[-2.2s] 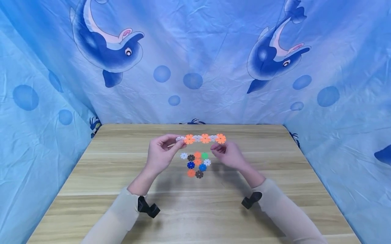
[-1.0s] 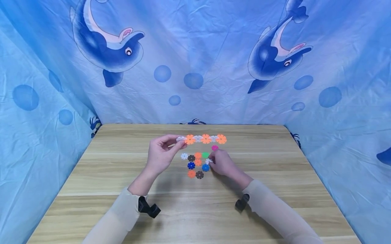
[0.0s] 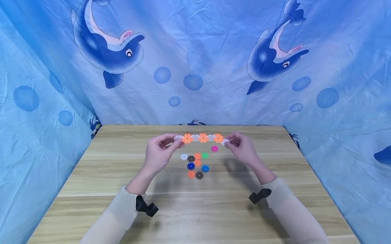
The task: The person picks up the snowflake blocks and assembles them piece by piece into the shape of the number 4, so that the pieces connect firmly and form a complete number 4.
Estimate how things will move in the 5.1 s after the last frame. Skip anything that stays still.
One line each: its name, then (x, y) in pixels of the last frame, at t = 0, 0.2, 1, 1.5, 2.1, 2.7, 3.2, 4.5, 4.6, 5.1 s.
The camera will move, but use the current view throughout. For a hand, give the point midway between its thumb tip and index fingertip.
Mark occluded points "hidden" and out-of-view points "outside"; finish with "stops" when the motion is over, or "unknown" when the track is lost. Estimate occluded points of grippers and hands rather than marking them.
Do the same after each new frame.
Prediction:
orange and white snowflake block chain: (200, 138) (199, 138) (200, 140) (201, 140) (200, 140) (201, 141) (203, 142) (203, 151) stops
left hand: (177, 140) (177, 140) (179, 141) (179, 142) (179, 142) (179, 143) (182, 145) (204, 154) stops

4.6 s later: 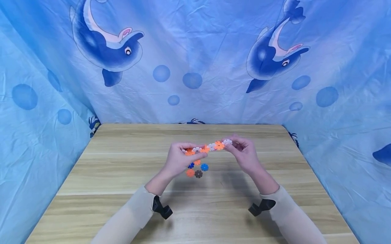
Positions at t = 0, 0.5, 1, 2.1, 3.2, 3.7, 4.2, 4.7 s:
orange and white snowflake block chain: (202, 150) (202, 151) (203, 150) (204, 144) (198, 123) (197, 121) (198, 122) (200, 123)
white snowflake block: (227, 143) (227, 145) (230, 143) (231, 137) (216, 108) (216, 105) (218, 106) (220, 107)
left hand: (203, 152) (202, 153) (203, 153) (199, 150) (182, 142) stops
right hand: (220, 144) (219, 146) (223, 144) (223, 137) (211, 142) (195, 159) (182, 169) (184, 177)

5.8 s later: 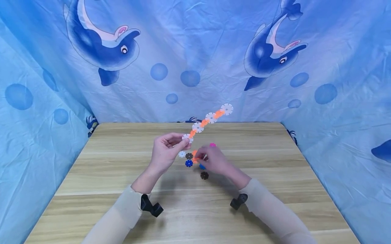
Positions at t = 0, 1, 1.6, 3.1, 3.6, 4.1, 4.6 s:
orange and white snowflake block chain: (205, 123) (208, 124) (209, 124) (211, 129) (207, 123) stops
white snowflake block: (227, 109) (233, 113) (233, 114) (237, 121) (234, 116) stops
orange snowflake block: (196, 159) (200, 136) (200, 135) (199, 136) (196, 133) stops
right hand: (193, 161) (200, 139) (200, 139) (200, 140) (200, 139) (184, 147) (177, 148)

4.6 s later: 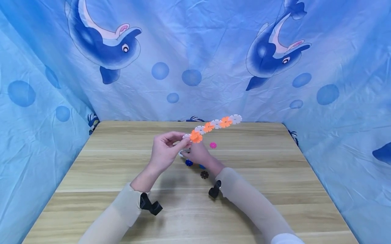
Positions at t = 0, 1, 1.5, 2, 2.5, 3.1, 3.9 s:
white snowflake block: (182, 154) (181, 152) (189, 145) (203, 131) (201, 137) stops
right hand: (177, 148) (177, 152) (184, 143) (205, 132) (204, 137) (203, 141) (200, 144)

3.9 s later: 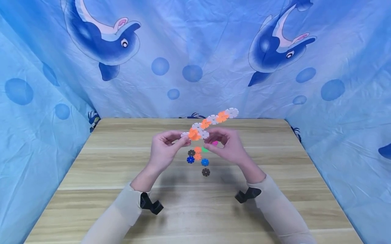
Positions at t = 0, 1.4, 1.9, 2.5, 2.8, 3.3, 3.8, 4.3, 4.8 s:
orange and white snowflake block chain: (205, 124) (205, 125) (204, 124) (203, 123) (205, 123) (207, 126) (206, 125) (197, 133) (188, 128)
white snowflake block: (232, 113) (232, 115) (230, 114) (230, 113) (232, 114) (234, 119) (232, 115) (221, 123) (208, 114)
white snowflake block: (204, 135) (204, 136) (203, 135) (202, 134) (203, 135) (204, 138) (203, 138) (197, 141) (190, 143)
orange snowflake block: (198, 157) (198, 158) (203, 148) (210, 134) (211, 134) (211, 138) (209, 139) (203, 142) (198, 144)
left hand: (184, 137) (184, 139) (182, 137) (182, 137) (182, 137) (185, 139) (188, 137) (195, 138) (185, 138)
right hand: (201, 141) (191, 158) (199, 148) (209, 137) (212, 138) (211, 142) (209, 143) (203, 147) (206, 143)

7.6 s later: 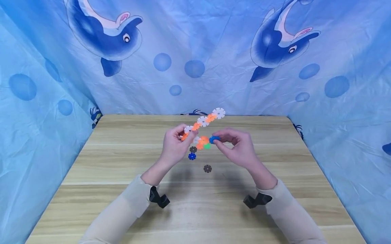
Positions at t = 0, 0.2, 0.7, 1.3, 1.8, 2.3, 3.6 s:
brown snowflake block: (207, 169) (207, 169) (207, 169) (207, 169) (207, 169) (208, 166) (219, 134)
right hand: (210, 140) (209, 142) (209, 140) (207, 147) (206, 173) (206, 168) (218, 135)

